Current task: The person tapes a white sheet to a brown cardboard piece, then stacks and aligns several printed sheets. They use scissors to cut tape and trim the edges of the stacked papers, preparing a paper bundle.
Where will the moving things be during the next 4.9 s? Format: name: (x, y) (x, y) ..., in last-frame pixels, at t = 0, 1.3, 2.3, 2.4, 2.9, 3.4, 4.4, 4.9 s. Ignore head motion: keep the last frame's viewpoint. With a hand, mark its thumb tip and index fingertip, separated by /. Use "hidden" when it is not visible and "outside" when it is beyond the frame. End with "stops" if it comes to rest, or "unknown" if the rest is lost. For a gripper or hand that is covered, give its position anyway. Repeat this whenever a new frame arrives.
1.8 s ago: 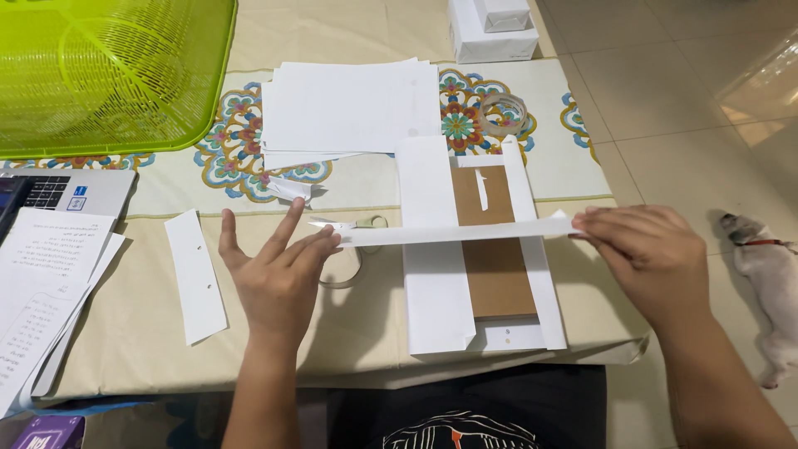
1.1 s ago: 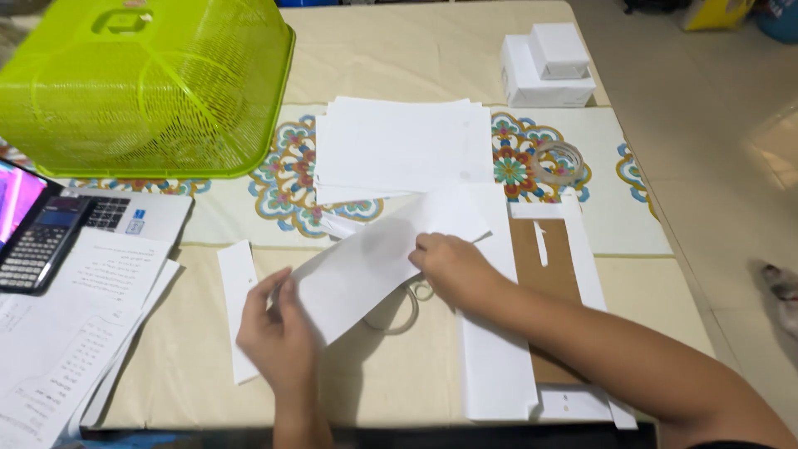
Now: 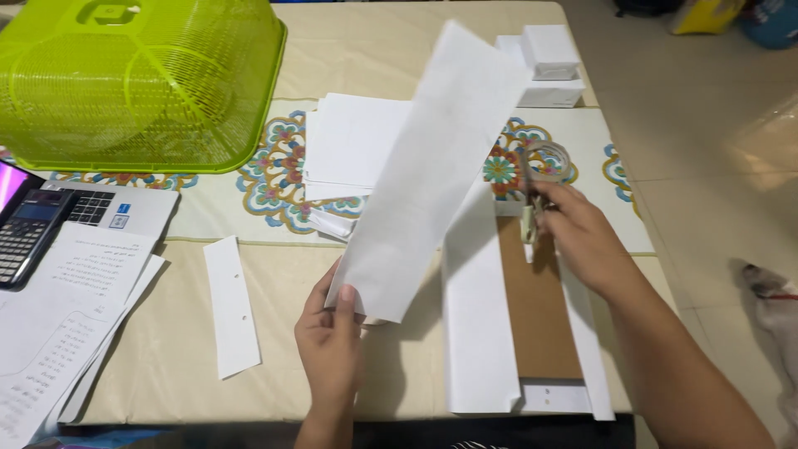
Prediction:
white creased sheet with two punched holes: (424, 175) (562, 274) (539, 303) (542, 319) (543, 317) (576, 349) (543, 280) (551, 260)
scissors with pale green handles: (529, 212) (679, 329) (701, 348) (708, 343) hidden hidden (638, 342) (652, 341)
left hand: (349, 291)/(344, 263) (508, 316)/(493, 277) (515, 302)/(492, 263) (520, 308)/(501, 269) (542, 344)/(520, 304) (531, 340)/(530, 325) (563, 375)/(545, 321) (543, 365)/(505, 285)
right hand: (544, 217)/(525, 186) (570, 320)/(591, 274) (618, 334)/(571, 308) (639, 322)/(594, 317) (565, 325)/(531, 314) (575, 310)/(534, 295) (539, 324)/(545, 320) (562, 313)/(566, 312)

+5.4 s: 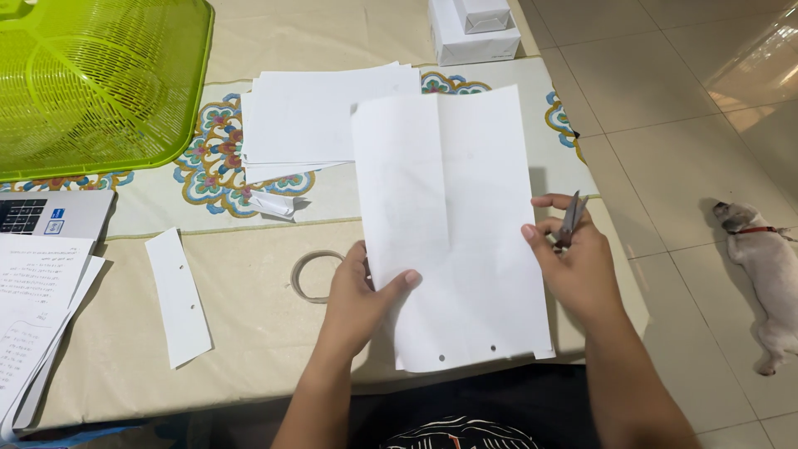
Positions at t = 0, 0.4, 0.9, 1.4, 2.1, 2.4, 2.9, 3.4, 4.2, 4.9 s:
white creased sheet with two punched holes: (449, 227) (458, 223) (419, 117) (421, 110) (440, 122) (442, 125) (449, 129) (447, 129) (450, 131) (454, 137)
scissors with pale green handles: (566, 232) (586, 215) (511, 307) (490, 311) (490, 304) stops
left hand: (417, 277)/(388, 245) (420, 292)/(417, 238) (399, 235)/(370, 170) (403, 226)/(365, 158) (415, 234)/(384, 163) (417, 236)/(389, 164) (422, 241)/(392, 172) (421, 241)/(393, 172) (422, 242)/(394, 174) (424, 247)/(397, 176)
right hand: (524, 229)/(530, 242) (568, 242)/(565, 191) (545, 369)/(502, 290) (512, 356)/(479, 294) (502, 346)/(480, 284) (503, 346)/(481, 284) (503, 346)/(482, 284) (502, 345)/(482, 284) stops

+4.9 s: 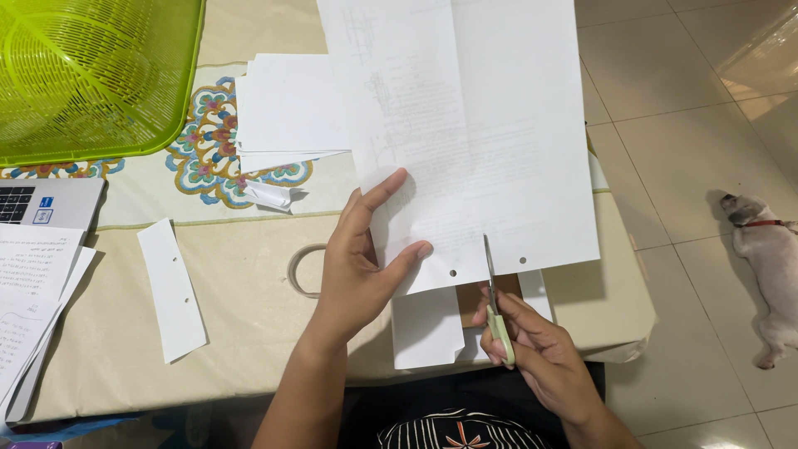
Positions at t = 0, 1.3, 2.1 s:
white creased sheet with two punched holes: (466, 135) (468, 147) (444, 194)
left hand: (430, 250)/(404, 174) (437, 262)/(412, 189) (425, 269)/(404, 215)
right hand: (502, 346)/(485, 288) (505, 337)/(511, 304) (503, 329)/(486, 280)

